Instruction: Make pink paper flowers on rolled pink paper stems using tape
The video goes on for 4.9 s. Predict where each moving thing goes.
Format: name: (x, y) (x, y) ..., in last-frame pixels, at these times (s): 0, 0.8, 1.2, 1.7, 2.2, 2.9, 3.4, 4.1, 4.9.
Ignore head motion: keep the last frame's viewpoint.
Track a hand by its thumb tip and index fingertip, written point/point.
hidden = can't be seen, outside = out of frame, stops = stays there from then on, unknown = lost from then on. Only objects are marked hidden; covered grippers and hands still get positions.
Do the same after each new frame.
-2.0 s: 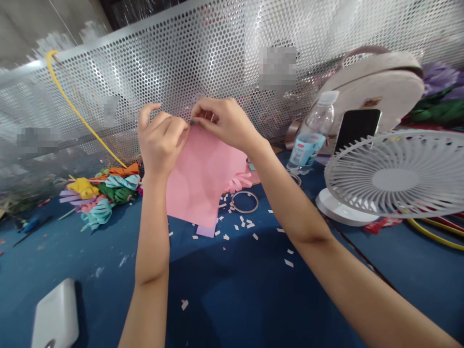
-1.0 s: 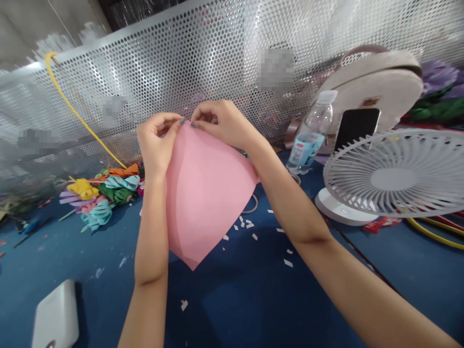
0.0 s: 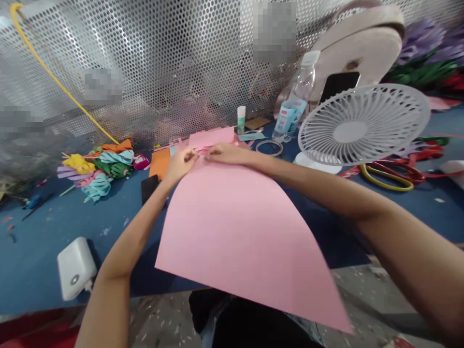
left hand: (197, 157)/(197, 160) (209, 173)/(211, 175) (210, 174)/(211, 175) (210, 174)/(212, 174) (210, 174)/(214, 175) stops
right hand: (207, 157)/(211, 162) (225, 177)/(219, 179) stops

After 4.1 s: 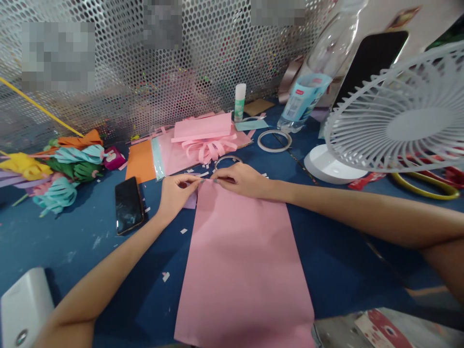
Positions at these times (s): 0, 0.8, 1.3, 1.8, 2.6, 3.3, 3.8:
large pink paper sheet: (241, 253) (242, 255) (242, 255) (242, 256) (247, 266) stops
left hand: (201, 180)/(203, 179) (205, 182)/(203, 182) (206, 185)/(202, 184) (208, 187)/(200, 187) (210, 196)/(202, 184) (207, 192)/(210, 193) (210, 196)/(208, 196)
right hand: (218, 180)/(210, 182) (218, 180)/(209, 182) (217, 182)/(209, 184) (217, 182)/(208, 184) (210, 190)/(207, 191) (212, 185)/(209, 185) (209, 190)/(211, 188)

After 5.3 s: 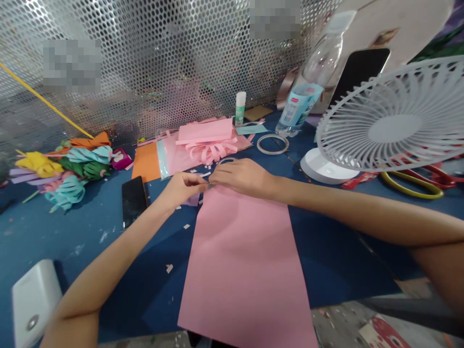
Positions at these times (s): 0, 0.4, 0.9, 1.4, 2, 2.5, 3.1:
large pink paper sheet: (243, 254) (242, 255) (240, 253) (231, 251) stops

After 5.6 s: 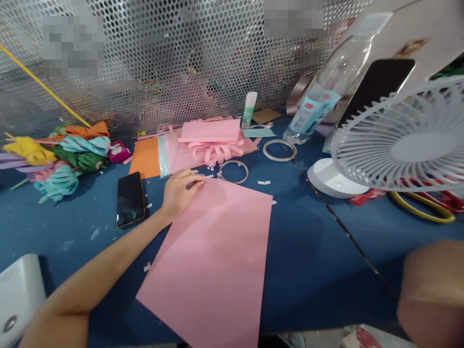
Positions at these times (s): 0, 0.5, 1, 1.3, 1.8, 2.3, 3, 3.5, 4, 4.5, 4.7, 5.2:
large pink paper sheet: (216, 246) (216, 249) (214, 251) (218, 254) (220, 255) (220, 258) (222, 261) (223, 269) (221, 258) (219, 262) (219, 260) (219, 254)
left hand: (203, 182)/(206, 181) (203, 182)/(206, 181) (203, 182)/(207, 182) (207, 183)/(210, 182) (206, 181)/(208, 181) (204, 186)/(205, 189) (204, 189)/(209, 191) (206, 197)/(205, 197) (205, 189)/(209, 191) (204, 195)/(207, 195) (204, 193)/(206, 194) (207, 189)/(208, 193)

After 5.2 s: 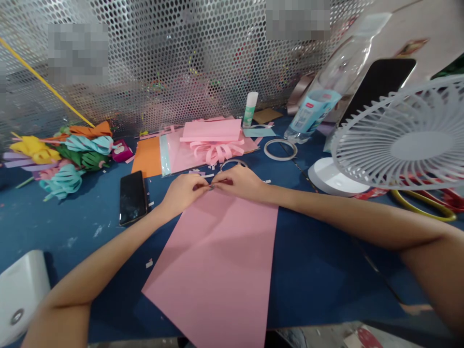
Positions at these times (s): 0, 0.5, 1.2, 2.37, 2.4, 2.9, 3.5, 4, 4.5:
large pink paper sheet: (219, 251) (216, 253) (209, 252) (204, 249) stops
left hand: (207, 188)/(209, 192) (207, 193)/(208, 192) (206, 191)/(205, 195) (206, 192)/(202, 196) (206, 192)/(202, 196) (208, 195)/(205, 197) stops
right hand: (217, 184)/(212, 187) (215, 186)/(216, 193) (213, 189)/(210, 191) (214, 189)/(211, 191) (214, 189)/(212, 191) (217, 189)/(215, 194) (216, 191)/(215, 195) stops

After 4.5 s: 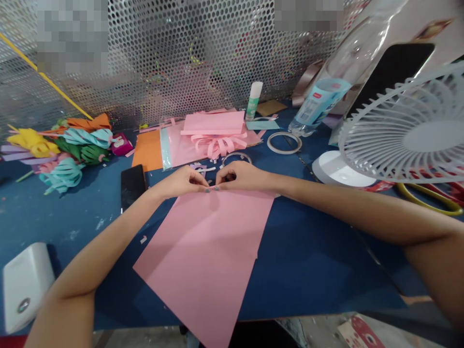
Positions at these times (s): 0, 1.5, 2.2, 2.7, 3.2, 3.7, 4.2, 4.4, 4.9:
large pink paper sheet: (206, 245) (205, 245) (201, 243) (202, 243) (204, 243) (207, 245) (208, 246) (210, 243) (209, 256)
left hand: (209, 191)/(208, 192) (207, 192)/(210, 194) (209, 193)/(210, 194) (208, 195)/(210, 195) (210, 193)/(210, 194) (212, 198)/(208, 198) (212, 198)/(209, 199) (209, 195)/(207, 196) (209, 205)/(207, 204)
right hand: (217, 188)/(220, 191) (219, 189)/(223, 190) (218, 190)/(224, 189) (220, 191)/(222, 191) (222, 191)/(223, 191) (221, 193)/(222, 195) (221, 192)/(222, 194) (223, 180)/(231, 189) (235, 191)/(229, 194)

